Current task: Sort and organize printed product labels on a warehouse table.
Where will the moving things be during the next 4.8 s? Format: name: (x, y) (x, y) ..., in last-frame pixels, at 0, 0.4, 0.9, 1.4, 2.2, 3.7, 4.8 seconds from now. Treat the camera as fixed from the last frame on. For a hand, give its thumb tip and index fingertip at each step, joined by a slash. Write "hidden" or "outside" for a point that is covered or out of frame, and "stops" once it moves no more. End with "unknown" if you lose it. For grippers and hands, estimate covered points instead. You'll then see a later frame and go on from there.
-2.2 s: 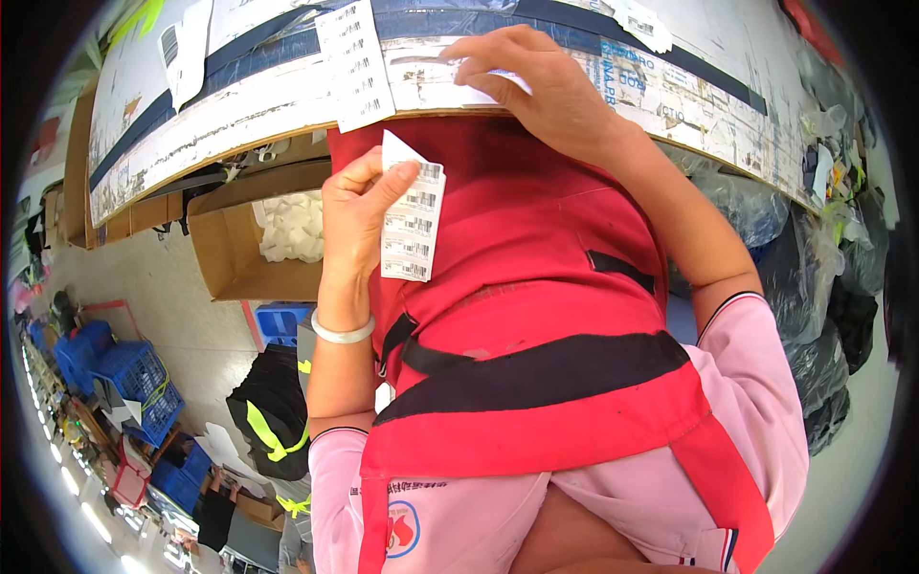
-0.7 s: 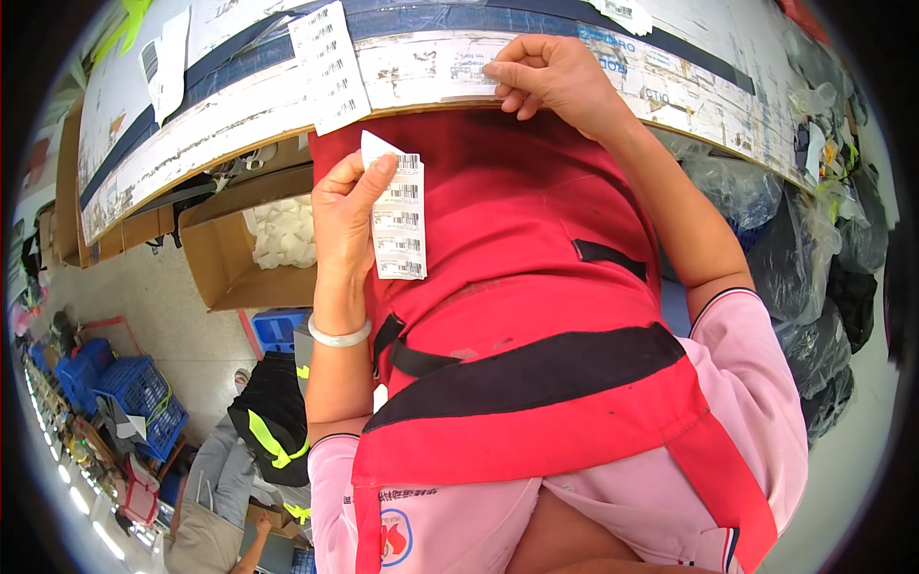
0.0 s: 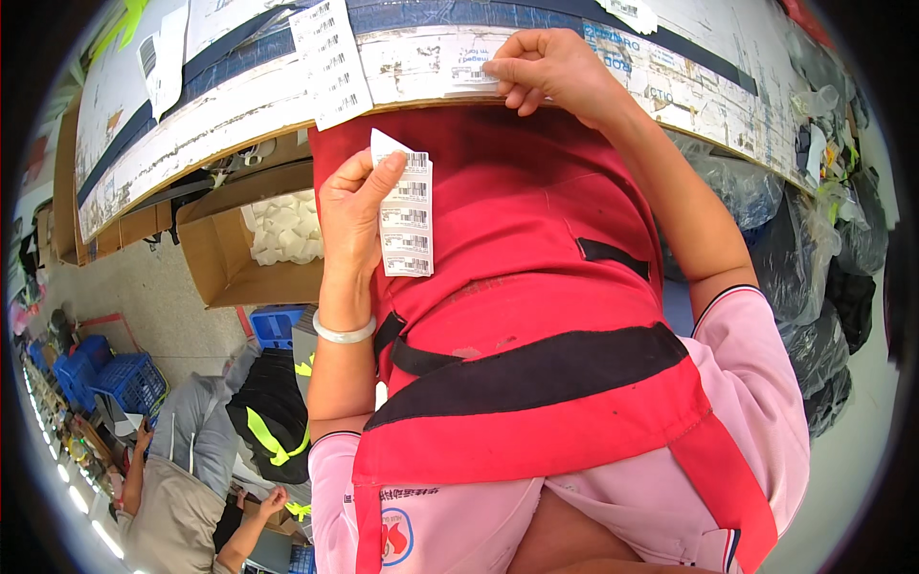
small barcode label: (472, 75) (472, 76) (471, 77) (507, 56) hidden hidden hidden
small barcode label: hidden hidden hidden hidden hidden (411, 184) (472, 77)
left hand: (396, 157)/(402, 156) (400, 160)/(407, 154) (405, 161)/(409, 158) (404, 167)/(408, 162) (417, 164)/(418, 167) (391, 139)/(414, 151) unknown
right hand: (487, 65)/(496, 75) (485, 65)/(497, 77) (485, 66)/(496, 77) (533, 48)/(531, 60) (558, 42)/(556, 44) (454, 181)/(441, 177) (489, 66)/(494, 73)

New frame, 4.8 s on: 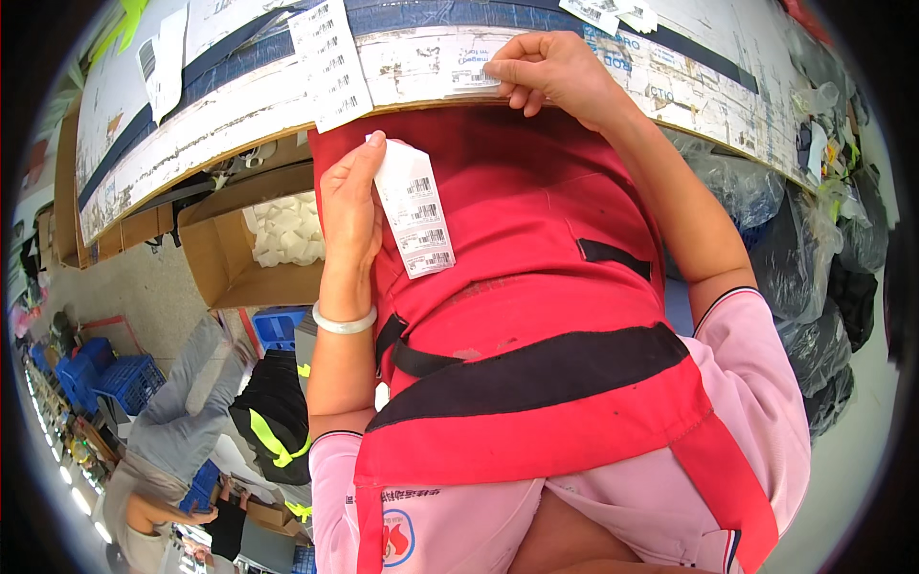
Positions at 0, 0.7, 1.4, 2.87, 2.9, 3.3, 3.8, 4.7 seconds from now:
white barcode label backing strip: hidden (415, 207) (414, 210) (418, 205) (420, 205) (422, 210) (447, 216) (435, 205)
small barcode label: (472, 77) (470, 79) (618, 1) hidden hidden hidden hidden hidden
small barcode label: hidden hidden hidden hidden hidden hidden (421, 180) (475, 79)
right hand: (489, 66)/(494, 74) (484, 67)/(490, 77) (637, 5)/(638, 15) (544, 97)/(547, 94) (497, 150)/(497, 143) (446, 204)/(452, 209) (452, 162)/(451, 159) (489, 64)/(494, 72)

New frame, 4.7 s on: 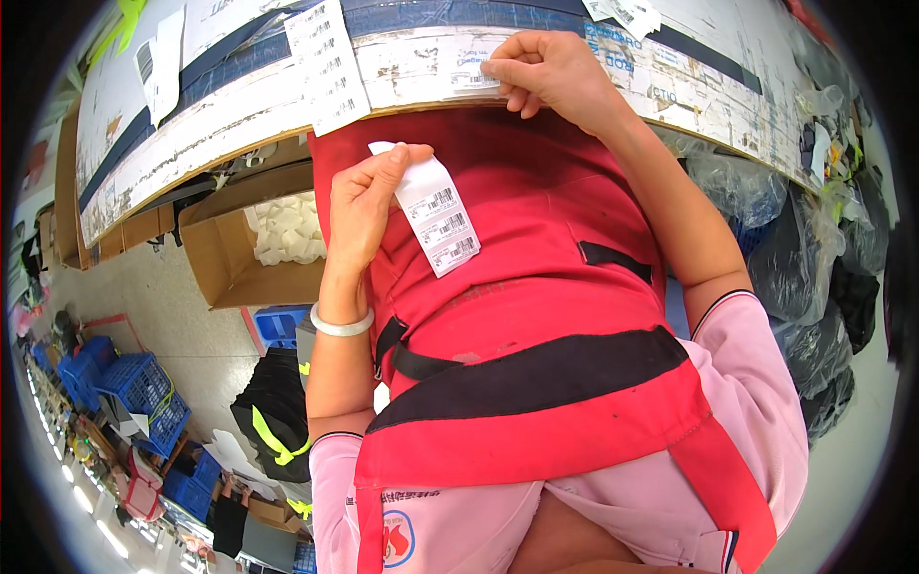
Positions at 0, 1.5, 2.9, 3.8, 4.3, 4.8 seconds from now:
white barcode label backing strip: (434, 208) (424, 206) (431, 204) (436, 205) (426, 207) (426, 190)
small barcode label: (474, 80) (609, 16) hidden hidden hidden hidden
small barcode label: hidden hidden (480, 75) (472, 81) (551, 29) (610, 11)
left hand: (401, 149)/(427, 152) (410, 189)/(421, 167) (401, 157)/(433, 169) (413, 164)/(435, 168) (395, 165)/(420, 170) (431, 182)/(436, 163)
right hand: (488, 65)/(493, 72) (621, 20)/(636, 24) (498, 64)/(498, 70) (485, 69)/(492, 77) (580, 27)/(576, 32) (608, 38)/(619, 44)

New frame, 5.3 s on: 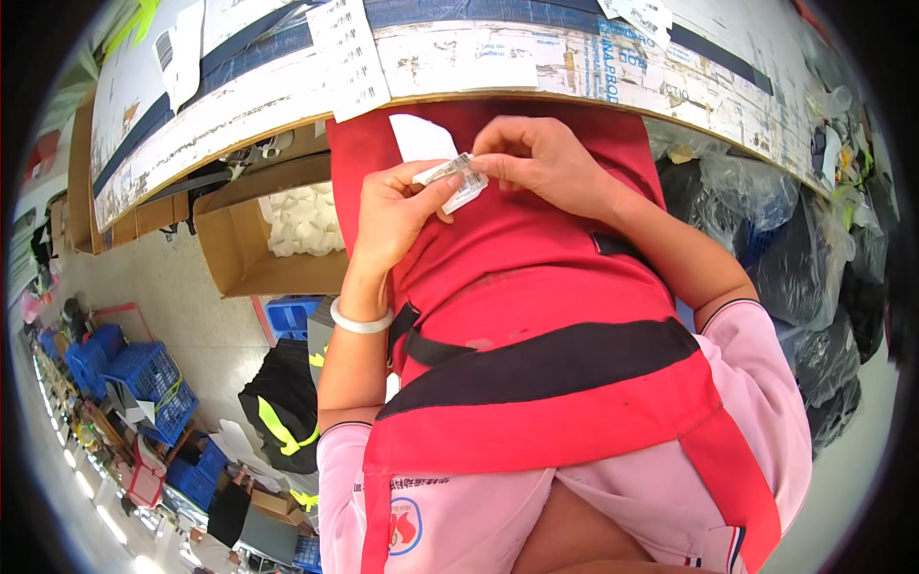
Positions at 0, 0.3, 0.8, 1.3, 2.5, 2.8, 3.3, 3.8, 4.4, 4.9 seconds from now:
white barcode label backing strip: (435, 155) (442, 153) (448, 181) (450, 181) (452, 178) (448, 179) (459, 162) (443, 172) stops
small barcode label: (442, 171) (468, 161) (487, 71) (486, 73) (487, 72) (503, 73) (499, 144) (490, 161) (539, 113) (652, 21)
left hand: (459, 181)/(462, 167) (446, 167)/(465, 173) (428, 151)/(460, 166) (435, 153)/(462, 166) (439, 151)/(466, 166) (434, 152)/(460, 162) (460, 161)/(470, 152) (455, 169)/(458, 164) (440, 168)/(455, 161) (455, 185)/(460, 167)
right hand: (478, 171)/(479, 174) (485, 142)/(482, 141) (503, 60)/(508, 67) (501, 61)/(506, 67) (495, 63)/(507, 68) (516, 52)/(527, 72) (517, 120)/(521, 134) (500, 147)/(496, 141) (559, 104)/(553, 109) (545, 127)/(539, 124)

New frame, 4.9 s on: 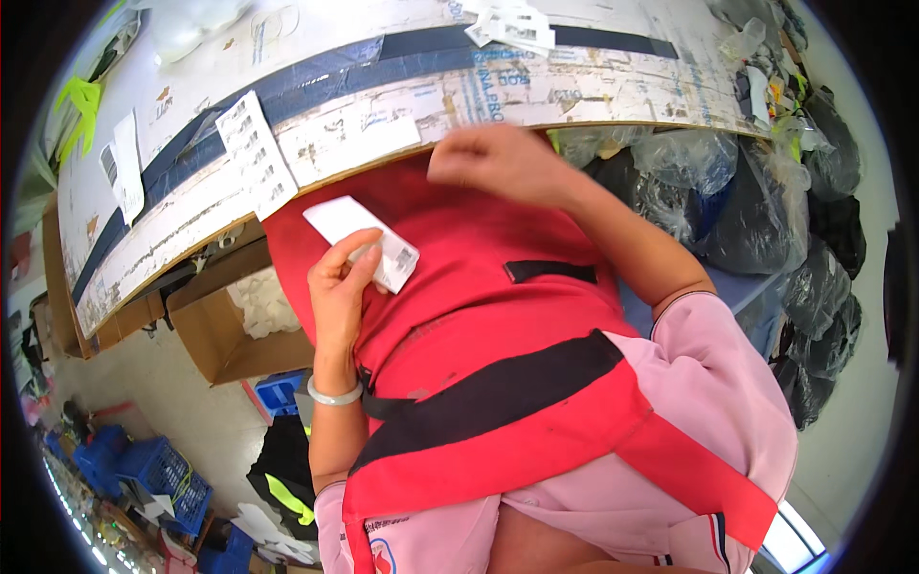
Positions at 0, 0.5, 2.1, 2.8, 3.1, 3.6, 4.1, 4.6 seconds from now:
white barcode label backing strip: (365, 241) (353, 228) (365, 239) (358, 240) (308, 276) hidden hidden hidden
white barcode label backing strip: hidden hidden hidden hidden hidden hidden (260, 152) (241, 187)
small barcode label: hidden (374, 246) (384, 138) (519, 31) (534, 25) hidden hidden hidden
left hand: (377, 249)/(379, 230) (385, 255)/(386, 240) (364, 241)/(383, 241) (368, 249)/(372, 237) (301, 277)/(298, 252) (268, 314)/(252, 319) (271, 197)/(278, 209) (253, 243)/(274, 240)
right hand: (444, 174)/(442, 171) (403, 248)/(407, 251) (388, 121)/(400, 125) (523, 29)/(531, 34) (544, 25)/(554, 19) (529, 12)/(522, 9) (365, 133)/(363, 127) (345, 235)/(344, 232)

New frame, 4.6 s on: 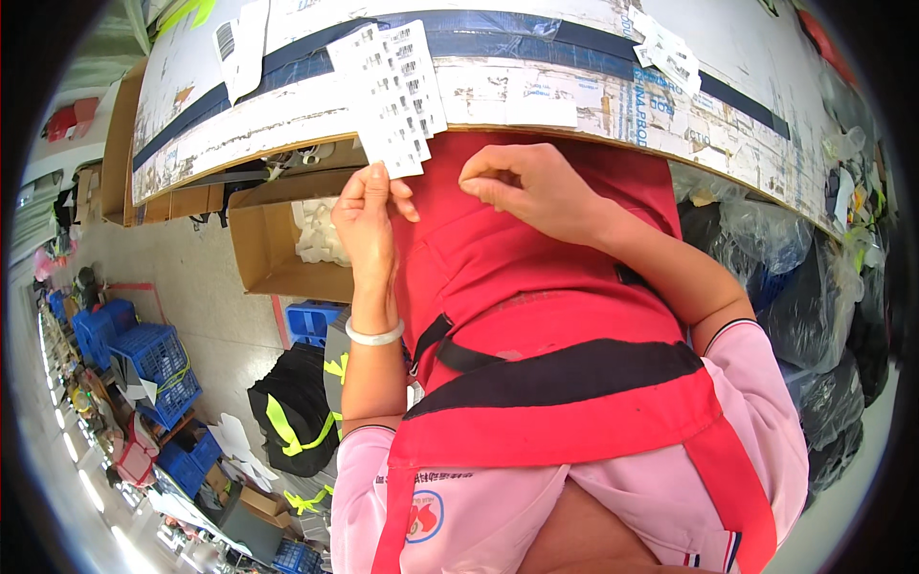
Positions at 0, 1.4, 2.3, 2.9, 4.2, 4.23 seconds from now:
white barcode label backing strip: (376, 106) (460, 220) (469, 224) (488, 214) (481, 217) (481, 218)
small barcode label: hidden hidden (480, 177) (522, 117) (530, 112) (531, 112)
left hand: (371, 164)/(393, 169) (479, 192)/(480, 186) (489, 185)/(485, 175) (490, 181)/(496, 177) (476, 178)/(485, 177) (476, 178)/(485, 177)
right hand: (477, 186)/(475, 184) (493, 164)/(487, 162) (512, 169)/(505, 174) (545, 116)/(541, 122) (545, 100)/(549, 107) (545, 100)/(549, 106)

